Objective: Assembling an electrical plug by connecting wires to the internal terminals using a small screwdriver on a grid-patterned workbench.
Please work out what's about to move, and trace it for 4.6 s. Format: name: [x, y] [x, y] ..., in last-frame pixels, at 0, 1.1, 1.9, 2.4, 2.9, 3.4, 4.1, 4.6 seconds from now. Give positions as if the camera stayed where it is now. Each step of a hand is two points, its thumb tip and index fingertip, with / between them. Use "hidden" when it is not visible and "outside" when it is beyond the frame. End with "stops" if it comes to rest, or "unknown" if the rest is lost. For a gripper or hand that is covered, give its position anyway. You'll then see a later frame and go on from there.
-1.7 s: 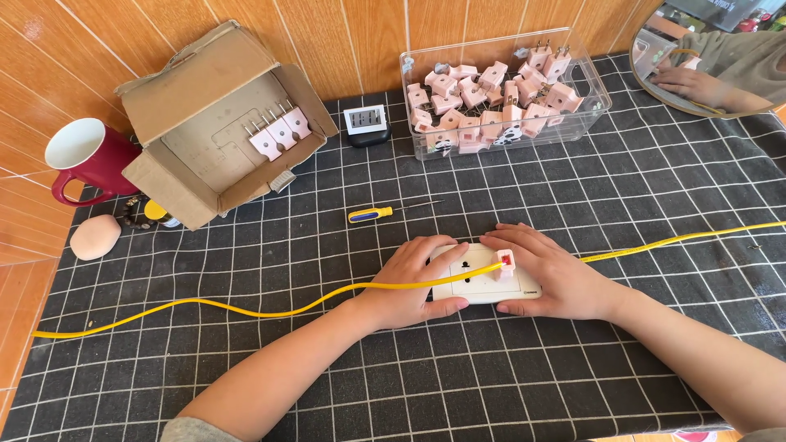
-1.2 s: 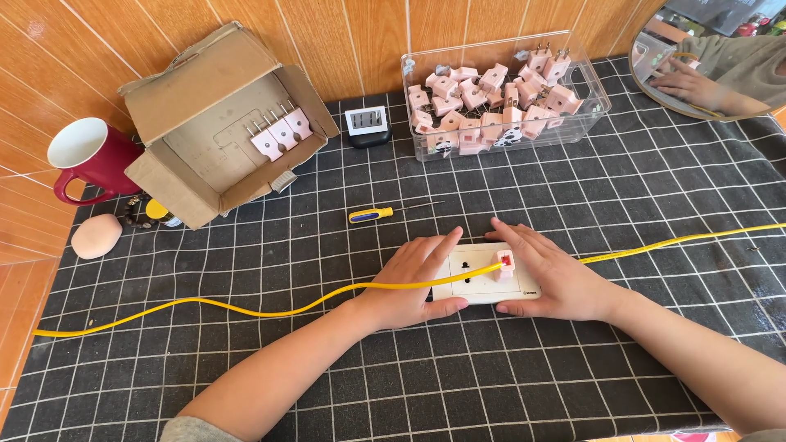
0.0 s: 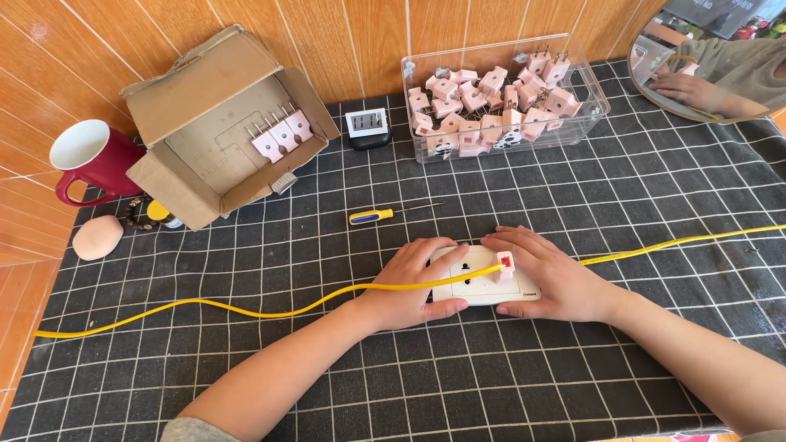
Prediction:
right hand: [495, 315]/[485, 245] [499, 317]/[490, 230] [497, 316]/[488, 246] [498, 315]/[488, 240] [498, 316]/[490, 248] [498, 315]/[487, 245] [498, 315]/[490, 228] [498, 315]/[487, 246]

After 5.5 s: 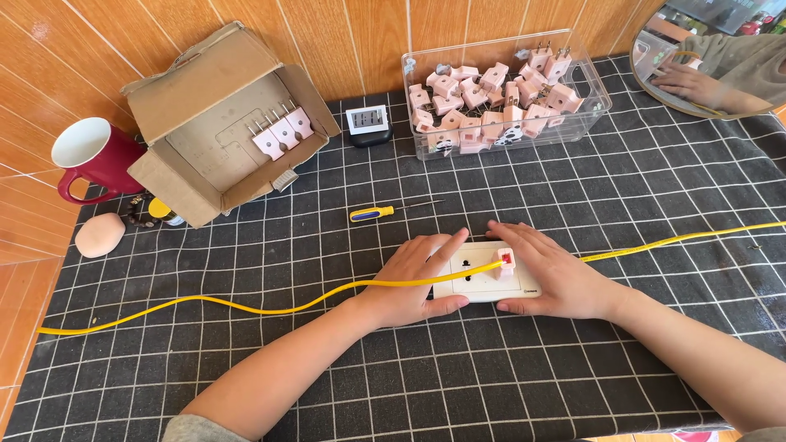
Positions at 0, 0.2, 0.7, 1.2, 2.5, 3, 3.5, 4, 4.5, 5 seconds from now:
white power socket: [485, 271] [485, 273] [484, 272] [484, 272] [485, 272] [484, 272] [483, 273] [484, 282] [536, 264] [677, 194]
yellow cable: [267, 312] [267, 312] [267, 312] [267, 312] [267, 312] [267, 312] [267, 312] [264, 325] [252, 342] [239, 322]
pink plug body: [505, 262] [505, 262] [505, 262] [505, 262] [505, 262] [505, 262] [505, 262] [497, 287] [495, 283] [462, 238]
left hand: [462, 305]/[468, 234] [464, 305]/[471, 243] [463, 303]/[470, 241] [464, 303]/[469, 246] [464, 305]/[471, 243] [463, 304]/[470, 242] [462, 306]/[469, 235] [479, 342]/[507, 308] [476, 350]/[503, 300] [465, 297]/[463, 238]
right hand: [499, 312]/[490, 231] [498, 311]/[488, 241] [499, 310]/[489, 241] [498, 311]/[488, 244] [498, 311]/[488, 243] [499, 311]/[489, 242] [500, 312]/[490, 239] [492, 320]/[488, 247] [544, 307]/[554, 224] [629, 220]/[663, 178]

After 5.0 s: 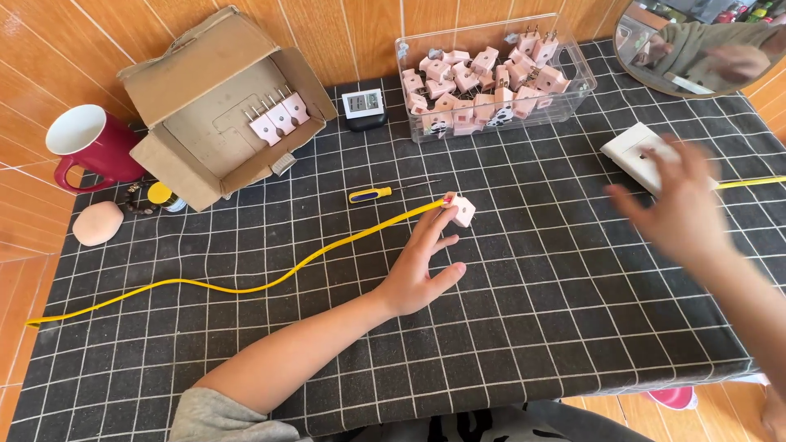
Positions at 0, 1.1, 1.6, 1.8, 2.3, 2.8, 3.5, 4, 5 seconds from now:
yellow cable: [252, 291] [280, 263] [285, 258] [285, 260] [281, 257] stops
yellow and blue screwdriver: [383, 193] [388, 192] [442, 218] [439, 216] [437, 215] [434, 211] [431, 212] stops
pink plug body: [459, 210] [501, 213] [498, 213] [496, 213] stops
left hand: [464, 264]/[461, 208] [381, 202]/[395, 188] [440, 223]/[450, 221] [435, 219]/[448, 220] [433, 230]/[446, 219] [431, 209]/[441, 202] [425, 218]/[439, 199] [422, 211]/[432, 198] [423, 222]/[436, 197]
right hand: [614, 190]/[645, 150] [516, 197]/[483, 194] [514, 203]/[482, 194] [513, 204]/[481, 195] [504, 209]/[483, 195] stops

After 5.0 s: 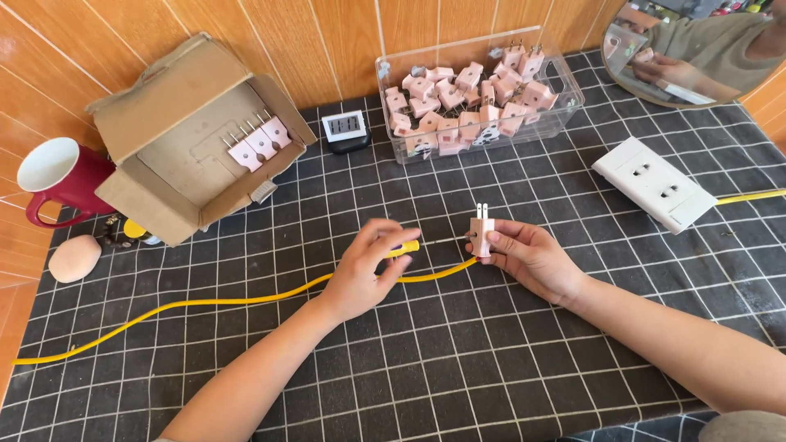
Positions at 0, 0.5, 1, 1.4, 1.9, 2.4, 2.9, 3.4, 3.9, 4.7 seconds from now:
yellow and blue screwdriver: [410, 247] [410, 243] [410, 249] [412, 252] [409, 248] [417, 247] [427, 295] [417, 292] [418, 288] [428, 292]
pink plug body: [481, 236] [481, 238] [481, 239] [485, 240] [493, 238] [489, 231] [493, 238] [493, 220] [502, 203] [486, 207]
pink plug cover half: hidden hidden hidden hidden hidden [476, 227] [477, 227] [515, 209] [509, 188] [505, 196]
metal plug prong: hidden hidden hidden hidden hidden hidden hidden [476, 192] [475, 193] [485, 208]
left hand: [406, 255]/[419, 228] [407, 249]/[412, 224] [403, 246]/[411, 235] [409, 255]/[413, 235] [402, 245]/[409, 238] [409, 257]/[423, 249] [428, 290]/[430, 271] [429, 278]/[428, 271] [428, 278]/[428, 268] [438, 293]/[439, 260]
right hand: [487, 235]/[472, 226] [485, 239]/[471, 227] [485, 238]/[471, 225] [485, 240]/[473, 225] [494, 236]/[483, 226] [496, 227]/[476, 229] [496, 228]/[472, 226] [489, 219]/[487, 209] [503, 197]/[509, 183] [477, 214]/[472, 208]

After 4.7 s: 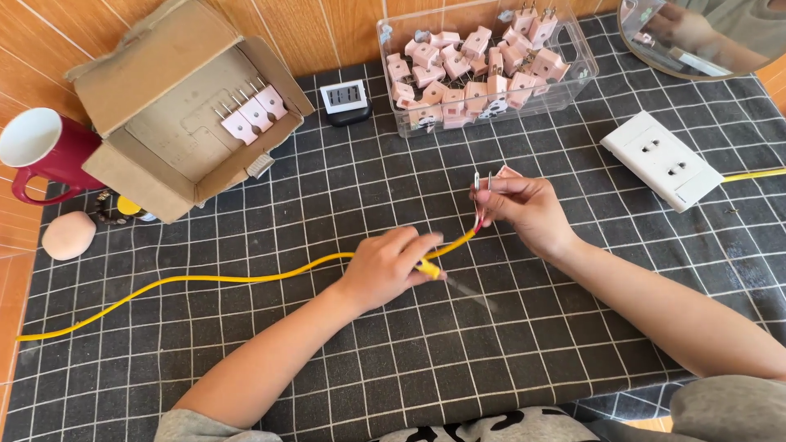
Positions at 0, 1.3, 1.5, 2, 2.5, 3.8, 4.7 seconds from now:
yellow and blue screwdriver: [431, 270] [411, 219] [412, 219] [410, 217] [426, 261] [408, 220] [409, 218]
metal plug prong: [476, 185] [478, 192] [477, 192] [478, 192] [475, 189] [435, 234] [435, 234]
left hand: [440, 271]/[442, 239] [402, 222]/[415, 210] [414, 227]/[421, 209] [408, 219]/[414, 208] [430, 264]/[427, 248] [407, 223]/[414, 210] [404, 221]/[415, 203]

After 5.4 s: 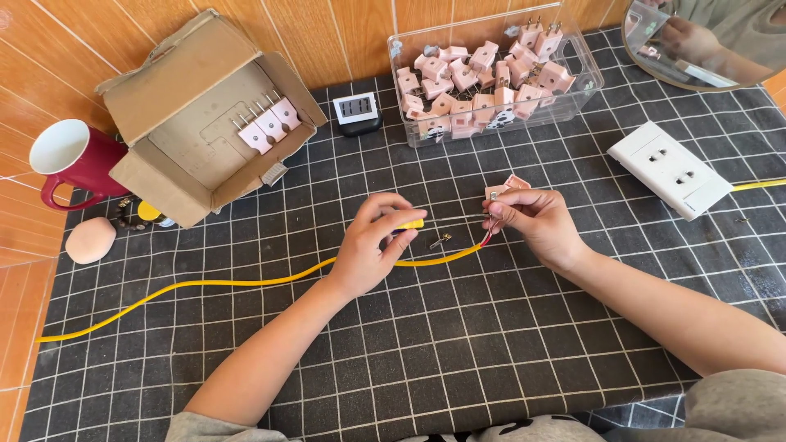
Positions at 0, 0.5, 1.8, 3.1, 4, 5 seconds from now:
yellow cable: [273, 281] [269, 283] [196, 243] stops
yellow and blue screwdriver: [415, 223] [419, 240] [445, 283] [433, 283] [433, 279] [421, 226]
pink plug body: [497, 193] [497, 193] [497, 193] [472, 240] [465, 270] [495, 206]
metal plug prong: [493, 203] [494, 195] [466, 262] [457, 269] [457, 272] [487, 199]
left hand: [413, 227]/[426, 211] [430, 250]/[422, 229] [452, 272]/[452, 263] [439, 272]/[449, 270] [444, 269]/[452, 266] [420, 233]/[427, 219]
right hand: [491, 206]/[486, 204] [494, 197]/[486, 197] [471, 267]/[466, 263] [486, 220]/[463, 254] [457, 284]/[474, 298] [488, 210]/[481, 199]

